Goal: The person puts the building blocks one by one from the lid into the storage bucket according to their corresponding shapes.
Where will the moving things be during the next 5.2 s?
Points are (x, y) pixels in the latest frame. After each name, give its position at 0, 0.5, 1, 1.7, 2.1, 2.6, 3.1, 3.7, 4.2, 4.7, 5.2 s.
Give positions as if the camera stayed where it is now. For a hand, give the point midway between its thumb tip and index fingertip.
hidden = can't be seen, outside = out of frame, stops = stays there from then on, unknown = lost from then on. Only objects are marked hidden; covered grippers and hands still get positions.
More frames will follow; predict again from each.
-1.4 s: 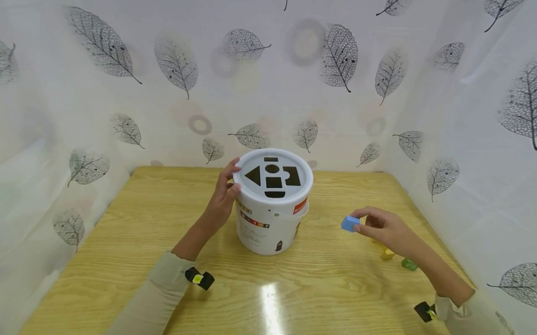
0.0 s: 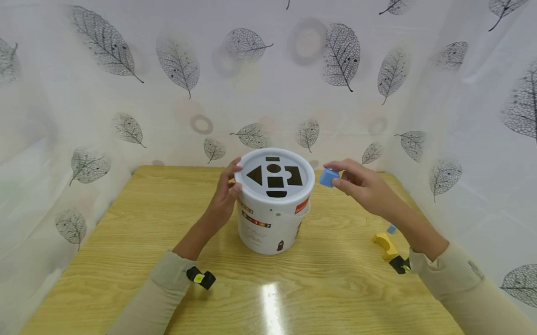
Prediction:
blue rectangular block: (329, 178) (316, 172) (295, 165) (275, 153) (273, 154) (273, 155) hidden hidden hidden hidden hidden
right hand: (330, 175) (316, 170) (297, 165) (276, 152) (274, 153) (275, 154) (286, 157) (320, 172) (348, 192) (368, 208) (380, 224)

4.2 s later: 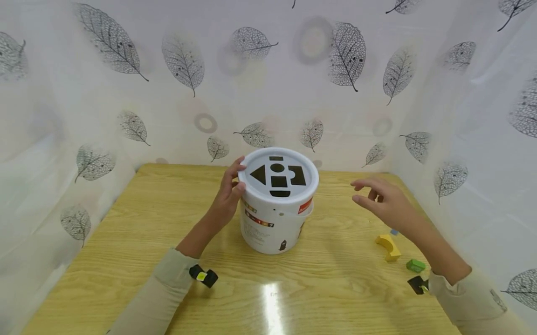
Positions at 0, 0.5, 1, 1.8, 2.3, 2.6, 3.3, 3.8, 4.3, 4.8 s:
yellow arch block: (389, 246) (389, 246) (389, 246) (389, 246) (389, 246) (389, 246) (389, 245) (389, 241) (389, 237) (373, 220)
right hand: (352, 193) (372, 209) (384, 226) (394, 241) (393, 244) (390, 245) (390, 243) (390, 239) (388, 235) (372, 221)

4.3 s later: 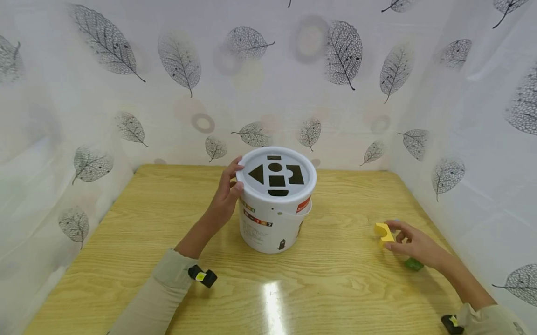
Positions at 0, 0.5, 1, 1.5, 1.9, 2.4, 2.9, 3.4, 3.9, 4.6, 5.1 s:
yellow arch block: (385, 234) (370, 219) (352, 198) (336, 179) (323, 169) (310, 165) (303, 166) (297, 169) (296, 170) hidden hidden
right hand: (386, 233) (370, 219) (351, 201) (336, 179) (322, 169) (309, 165) (302, 166) (296, 170) (294, 171) (299, 170) (328, 178)

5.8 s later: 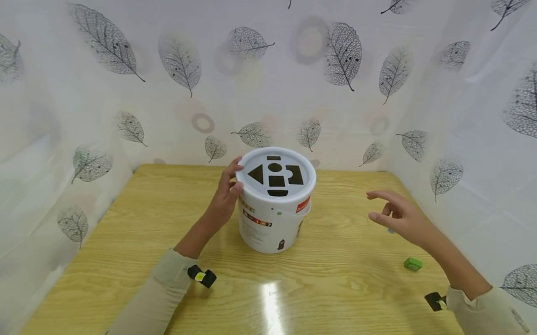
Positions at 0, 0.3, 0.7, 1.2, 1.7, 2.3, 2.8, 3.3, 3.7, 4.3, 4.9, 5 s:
green rectangular block: (413, 264) (413, 264) (413, 264) (413, 264) (413, 264) (413, 264) (413, 269) (415, 270) (415, 270) (409, 259) (389, 240) (385, 236)
right hand: (369, 205) (382, 212) (393, 221) (407, 236) (413, 251) (412, 258) (413, 259) (417, 266) (416, 268) (410, 258) (390, 239) (386, 235)

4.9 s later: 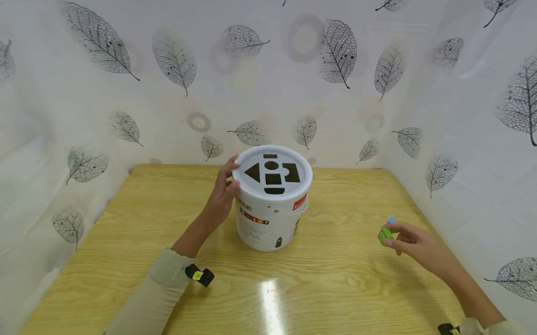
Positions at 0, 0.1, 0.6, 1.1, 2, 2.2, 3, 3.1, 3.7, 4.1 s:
green rectangular block: (385, 236) (381, 233) (357, 211) (344, 192) (284, 150) (275, 151) (268, 152) (268, 152) hidden hidden
right hand: (386, 235) (382, 232) (360, 210) (347, 191) (286, 150) (278, 150) (271, 150) (272, 151) (301, 147) (349, 170)

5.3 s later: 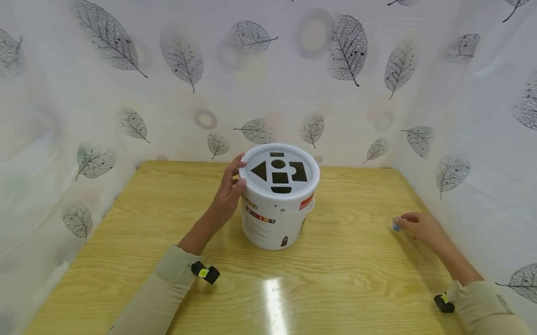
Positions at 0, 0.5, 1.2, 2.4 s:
light blue rectangular block: (397, 224) (397, 224) (366, 190) (286, 144)
right hand: (398, 219) (398, 222) (366, 188) (287, 143)

